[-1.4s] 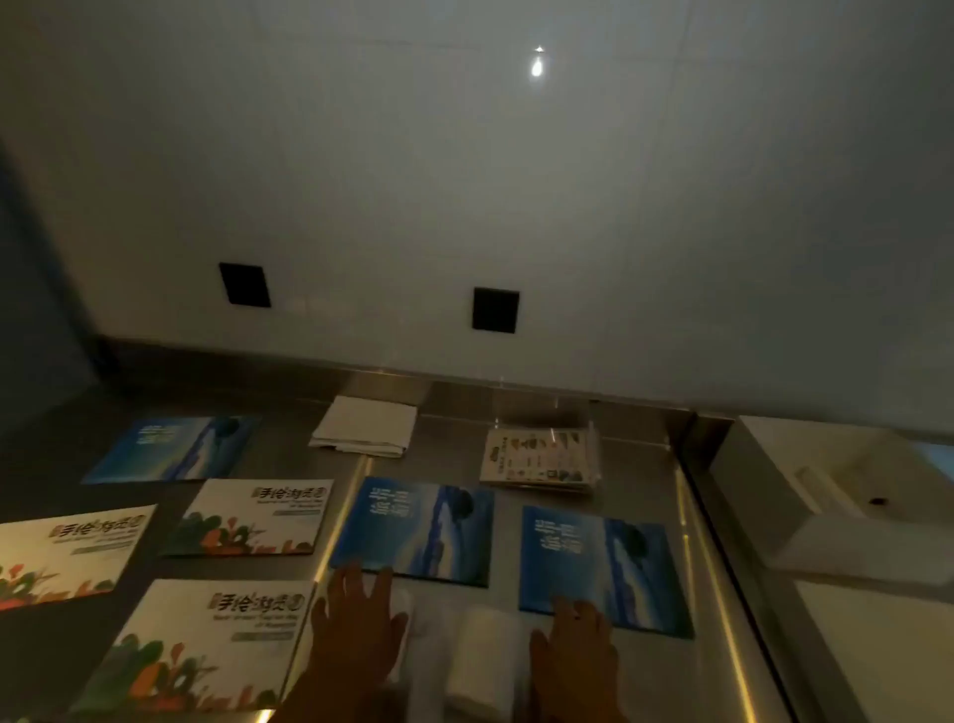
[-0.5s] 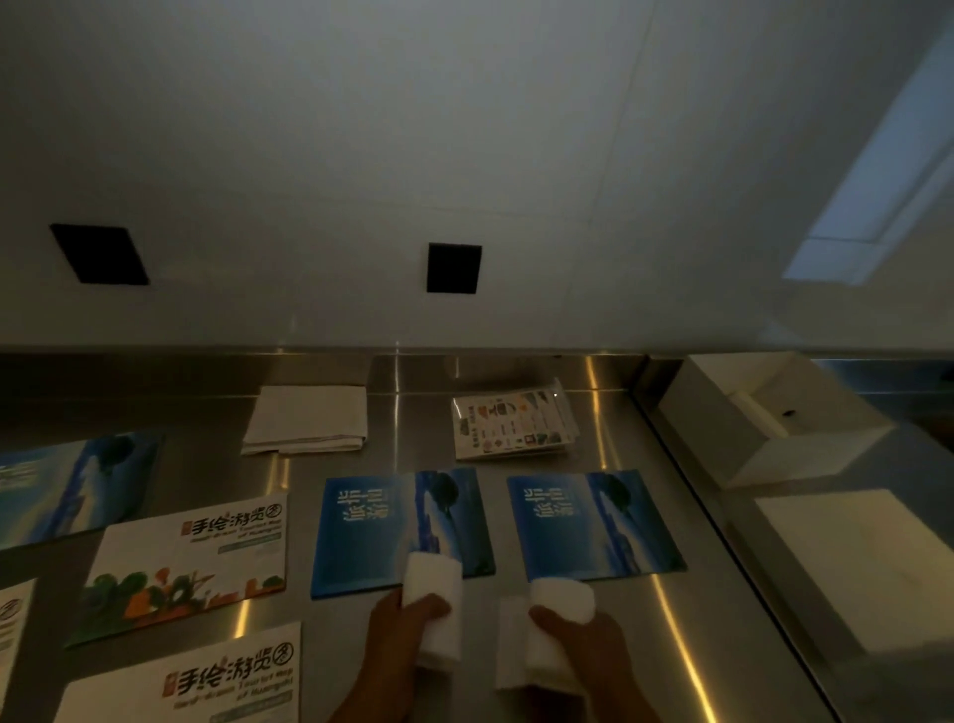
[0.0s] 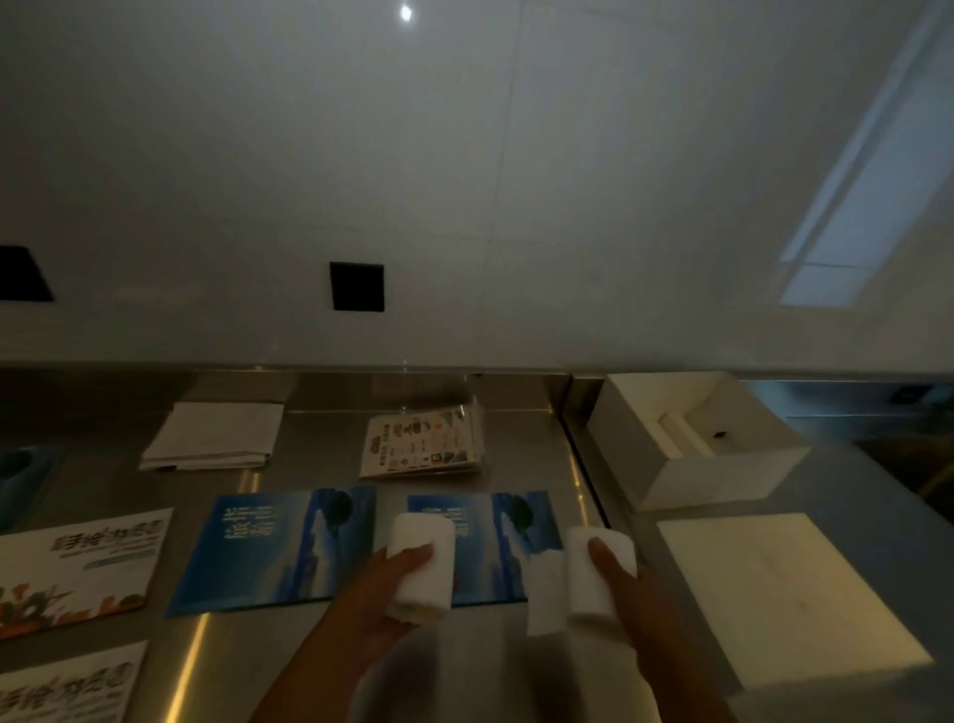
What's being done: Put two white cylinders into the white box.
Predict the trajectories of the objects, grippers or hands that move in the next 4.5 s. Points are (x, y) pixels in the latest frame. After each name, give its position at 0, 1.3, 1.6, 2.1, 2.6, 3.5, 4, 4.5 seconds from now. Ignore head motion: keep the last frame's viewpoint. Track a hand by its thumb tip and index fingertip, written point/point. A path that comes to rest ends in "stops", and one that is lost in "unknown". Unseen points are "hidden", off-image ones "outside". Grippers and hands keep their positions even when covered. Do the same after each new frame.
white paper roll: (420, 566) (672, 471) (701, 428) (653, 402) (635, 437) stops
white paper roll with loose end: (599, 578) (783, 465) (810, 427) (728, 406) (683, 471) (673, 472) (656, 462) (656, 462)
left hand: (440, 557)/(432, 550) (702, 456)/(685, 443) (733, 407)/(709, 405) (673, 390)/(654, 384) (642, 426)/(618, 406) (664, 436)/(647, 414) (712, 426)/(694, 400) (577, 479)/(558, 456)
right hand: (588, 541)/(605, 557) (784, 430)/(784, 452) (817, 396)/(806, 407) (732, 383)/(735, 376) (687, 452)/(674, 446) (669, 447)/(673, 456) (737, 419)/(730, 409) (696, 468)/(688, 448)

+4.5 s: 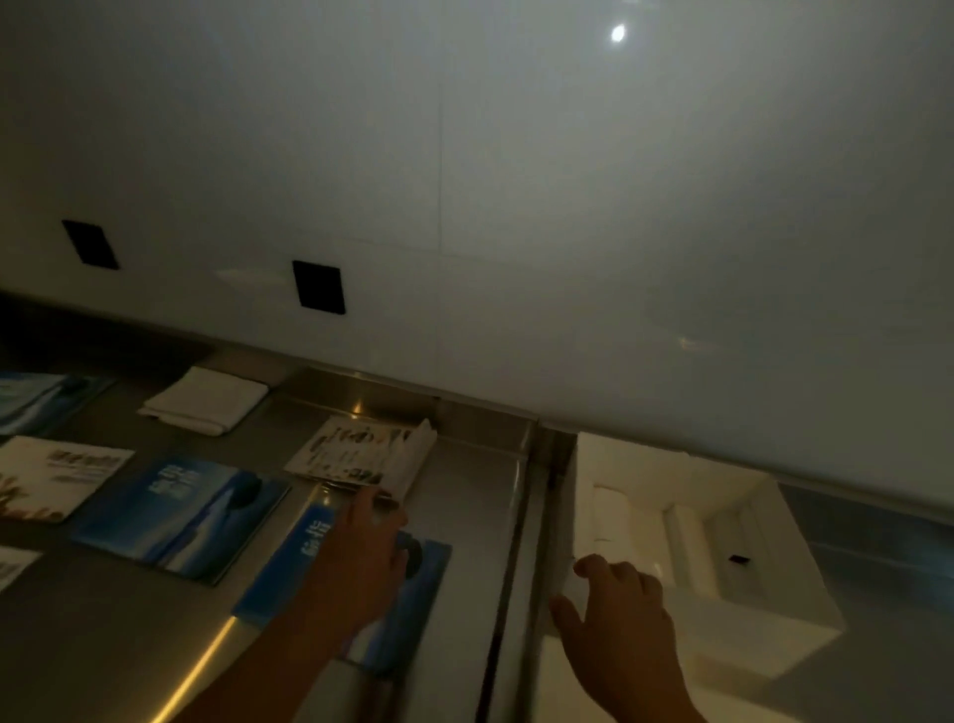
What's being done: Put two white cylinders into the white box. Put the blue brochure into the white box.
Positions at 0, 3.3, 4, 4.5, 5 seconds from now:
blue travel brochure: (179, 516) (169, 476) (315, 516) (411, 492) (560, 482)
blue travel brochure: (346, 586) (401, 615) (606, 615) (705, 628) (843, 574)
left hand: (407, 542)/(409, 508) (123, 484)/(131, 453) (256, 525)/(264, 486) (350, 498)/(355, 459) (489, 499)/(481, 461)
right hand: (547, 583)/(569, 553) (442, 609)/(445, 660) (698, 620)/(684, 681) (831, 648)/(812, 715) outside

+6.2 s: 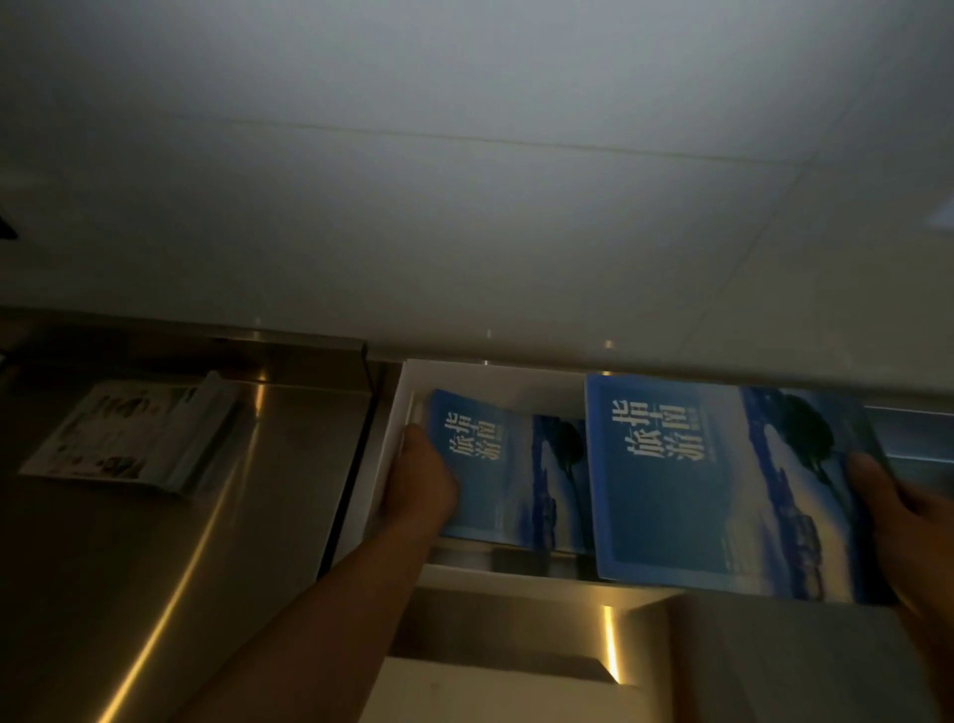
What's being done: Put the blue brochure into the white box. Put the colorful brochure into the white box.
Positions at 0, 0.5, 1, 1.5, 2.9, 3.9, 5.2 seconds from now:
blue travel brochure: (511, 477) (487, 478) (488, 537) hidden hidden hidden hidden
blue travel brochure: (738, 487) (662, 474) (520, 462) (517, 474) (461, 490) stops
left hand: (446, 471)/(427, 441) (475, 471)/(480, 449) (368, 399)/(385, 372) (413, 442)/(433, 409) outside outside outside
right hand: (865, 476)/(838, 508) (787, 443)/(768, 481) (607, 449)/(602, 461) (586, 476)/(601, 453) outside outside unknown

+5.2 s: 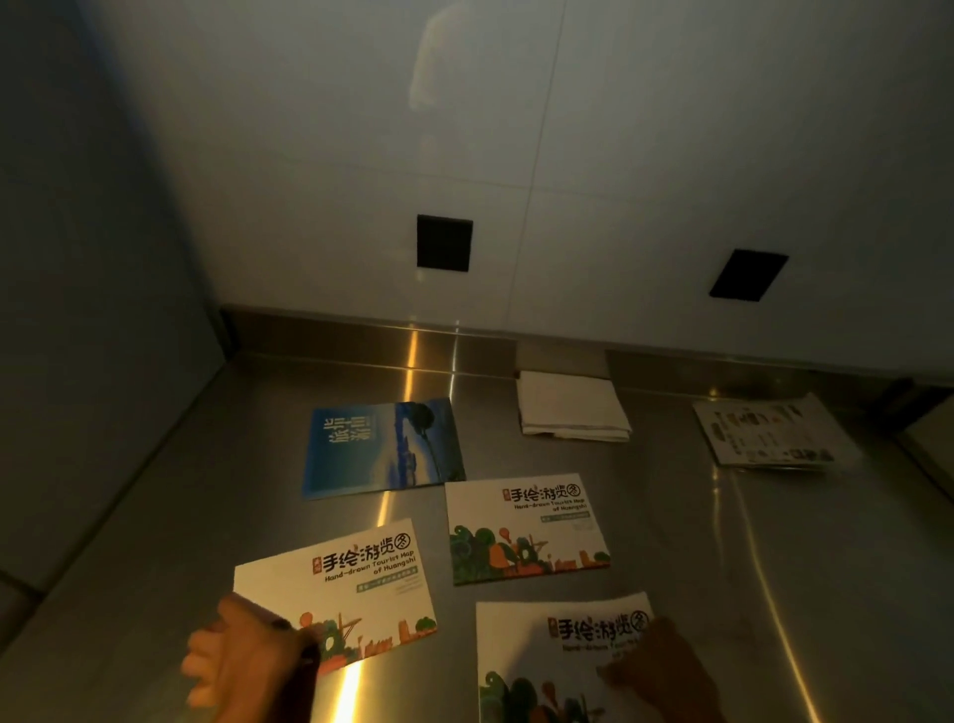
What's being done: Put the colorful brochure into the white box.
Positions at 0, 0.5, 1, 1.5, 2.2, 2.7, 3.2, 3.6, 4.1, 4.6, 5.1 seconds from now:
colorful tourist map brochure: (337, 596) (331, 606) (424, 545) (647, 574) (746, 519) (949, 553) outside outside outside outside outside
colorful tourist map brochure: hidden (580, 671) (732, 598) outside outside outside outside outside outside outside outside
left hand: (341, 639)/(250, 622) (283, 616)/(251, 597) (375, 546)/(358, 508) (612, 576)/(579, 521) (720, 504)/(679, 461) (933, 543)/(884, 511) outside outside outside outside outside

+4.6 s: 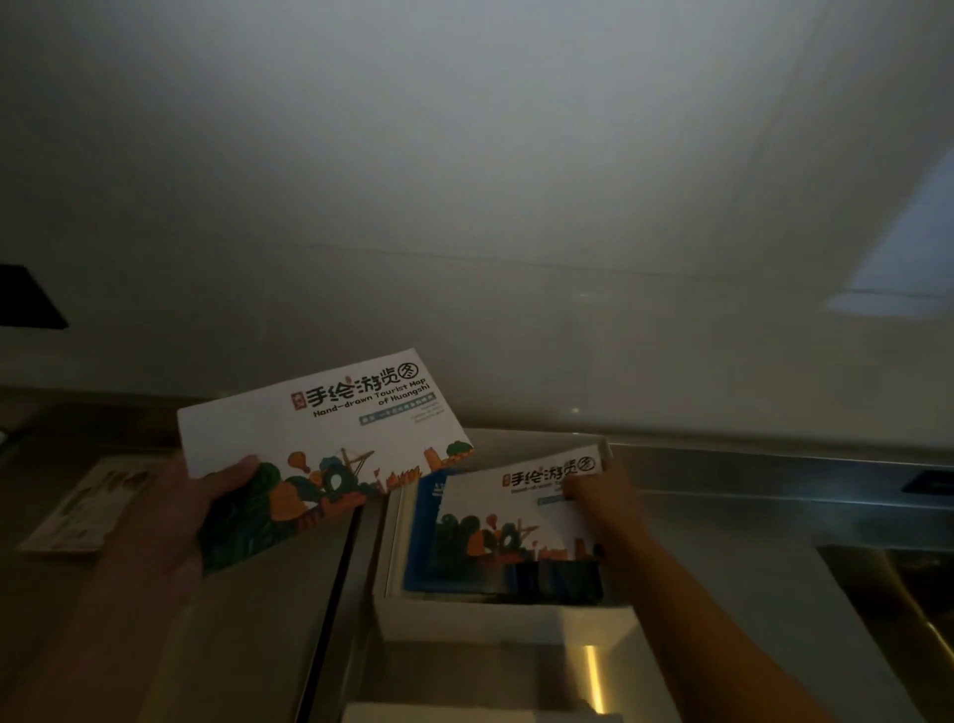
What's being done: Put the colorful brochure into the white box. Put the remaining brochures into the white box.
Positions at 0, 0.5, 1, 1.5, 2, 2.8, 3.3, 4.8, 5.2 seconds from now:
colorful tourist map brochure: (322, 453) (382, 465) (499, 494) (512, 516) (502, 519) (484, 523) stops
colorful tourist map brochure: (519, 510) (502, 523) hidden hidden hidden hidden hidden hidden hidden
left hand: (262, 461)/(262, 433) (327, 463)/(319, 435) (461, 481)/(450, 453) (460, 504)/(447, 456) (498, 535)/(471, 481) outside outside outside outside
right hand: (565, 482)/(568, 474) (540, 502)/(568, 483) (655, 522)/(671, 504) (715, 603)/(729, 584) (690, 618)/(699, 600) (131, 667)/(209, 591) outside outside unknown

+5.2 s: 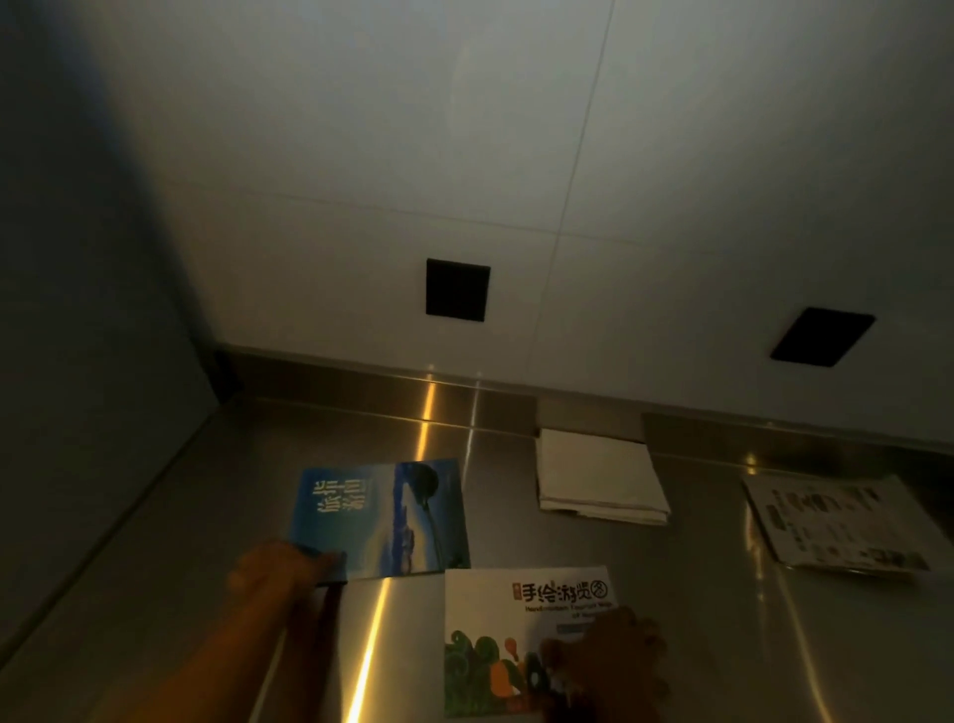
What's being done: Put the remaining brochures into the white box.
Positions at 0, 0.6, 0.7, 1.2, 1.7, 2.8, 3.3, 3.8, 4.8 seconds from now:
colorful tourist map brochure: (539, 644) (556, 655) (579, 660) (787, 666) outside outside outside outside outside
blue travel brochure: (379, 520) (387, 513) (399, 513) (484, 524) (596, 545) (922, 634) outside outside outside
left hand: (346, 554)/(301, 570) (344, 571)/(324, 558) (342, 567)/(332, 549) (451, 598)/(434, 535) (607, 612)/(617, 588) outside outside outside outside

